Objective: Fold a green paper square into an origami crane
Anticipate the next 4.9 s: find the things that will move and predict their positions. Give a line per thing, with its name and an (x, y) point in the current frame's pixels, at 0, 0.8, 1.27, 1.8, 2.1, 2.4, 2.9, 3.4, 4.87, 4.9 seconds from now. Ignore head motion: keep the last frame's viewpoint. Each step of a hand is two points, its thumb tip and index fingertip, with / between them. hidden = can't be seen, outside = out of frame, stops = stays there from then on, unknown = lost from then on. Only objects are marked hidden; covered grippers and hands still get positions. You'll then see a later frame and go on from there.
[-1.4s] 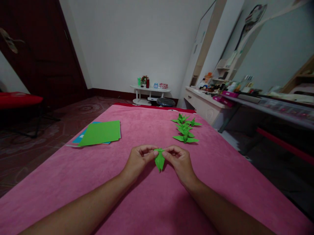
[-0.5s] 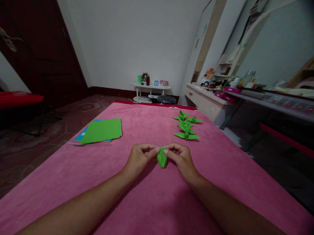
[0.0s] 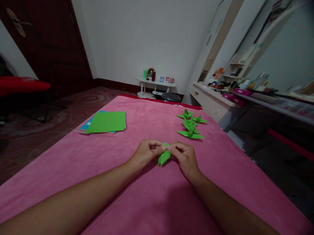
partly folded green paper crane: (165, 155) (165, 144) (161, 148) (159, 152) (158, 152) (164, 141) (161, 145) (168, 138) stops
left hand: (168, 147)/(168, 150) (167, 145)/(166, 139) (162, 139)/(161, 147) (163, 139)/(159, 147) (156, 134)/(158, 148) (169, 148)/(166, 151) (164, 141)/(163, 149) (160, 137)/(165, 143) (166, 145)/(168, 149) (166, 145)/(168, 149)
right hand: (169, 145)/(170, 155) (172, 142)/(170, 146) (164, 151)/(165, 157) (163, 154)/(164, 161) (162, 154)/(163, 160) (168, 146)/(167, 153) (165, 149)/(165, 156) (170, 143)/(170, 150) (167, 144)/(169, 145) (167, 144)/(169, 146)

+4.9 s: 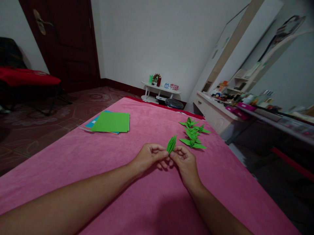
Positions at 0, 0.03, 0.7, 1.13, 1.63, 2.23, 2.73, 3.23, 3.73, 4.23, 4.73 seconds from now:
partly folded green paper crane: (171, 145) (171, 145) (172, 146) (169, 149) (168, 145) (169, 159) (166, 149) (167, 149) (167, 149) (165, 150) (164, 151)
left hand: (170, 152)/(171, 156) (170, 152)/(170, 156) (171, 157)/(173, 158) (170, 154)/(167, 157) (167, 151)/(163, 155) (167, 157)/(173, 150) (168, 153)/(165, 158) (169, 156)/(167, 154) (169, 155)/(166, 160) (170, 157)/(166, 158) (164, 157)/(167, 156)
right hand: (170, 151)/(172, 152) (170, 151)/(172, 153) (172, 151)/(170, 154) (170, 152)/(167, 155) (169, 153)/(170, 151) (177, 158)/(171, 158) (169, 154)/(171, 155) (169, 153)/(174, 151) (171, 154)/(173, 150) (169, 154)/(171, 150) (170, 155)/(166, 154)

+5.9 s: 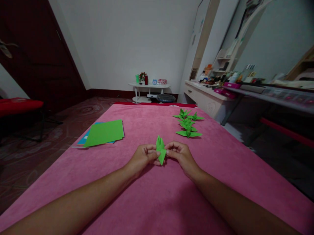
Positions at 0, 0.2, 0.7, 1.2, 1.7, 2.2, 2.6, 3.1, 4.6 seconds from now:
left hand: (163, 153)/(166, 152) (163, 152)/(166, 151) (164, 154)/(166, 153) (163, 149)/(165, 154) (162, 152)/(160, 142) (161, 151)/(160, 150) (162, 154)/(160, 152) (161, 155)/(161, 153) (161, 155)/(162, 155)

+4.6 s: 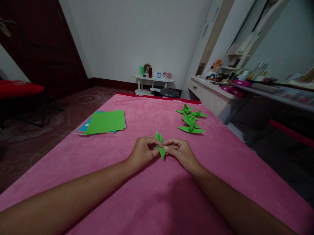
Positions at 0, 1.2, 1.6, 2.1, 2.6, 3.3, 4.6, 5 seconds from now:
partly folded green paper crane: (160, 146) (163, 143) (162, 145) (162, 144) (160, 142) (168, 139) (163, 146) (165, 142)
left hand: (163, 148)/(163, 148) (165, 145)/(165, 147) (164, 147)/(164, 145) (165, 149)/(165, 142) (163, 147)/(163, 139) (163, 146)/(160, 132) (162, 144)/(162, 148) (161, 139)/(163, 146)
right hand: (164, 148)/(164, 144) (167, 145)/(167, 145) (167, 144)/(166, 144) (167, 144)/(165, 143) (163, 147)/(165, 142) (167, 142)/(169, 140) (164, 148)/(164, 146) (165, 144)/(165, 148)

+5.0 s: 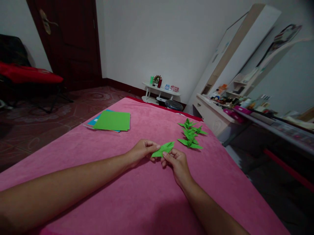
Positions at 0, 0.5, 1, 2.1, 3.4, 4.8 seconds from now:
left hand: (161, 147)/(161, 154) (162, 151)/(160, 153) (166, 157)/(170, 155) (161, 149)/(161, 154) (161, 151)/(158, 142) (161, 148)/(161, 148)
right hand: (164, 152)/(163, 156) (163, 153)/(162, 155) (164, 152)/(164, 155) (165, 151)/(169, 148) (163, 153)/(161, 145) (163, 155)/(163, 148)

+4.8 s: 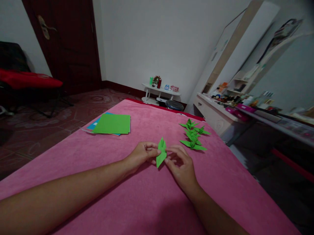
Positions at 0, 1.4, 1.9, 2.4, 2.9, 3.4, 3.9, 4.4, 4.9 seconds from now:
left hand: (163, 152)/(163, 151) (163, 155)/(164, 152) (164, 155)/(164, 154) (166, 155)/(167, 155) (166, 158)/(166, 155) (167, 156)/(167, 157) (164, 157)/(168, 157) stops
right hand: (166, 159)/(165, 152) (166, 157)/(166, 153) (166, 155)/(168, 154) (166, 155)/(168, 156) (165, 156)/(167, 157) (165, 157)/(166, 158) (166, 156)/(166, 157) stops

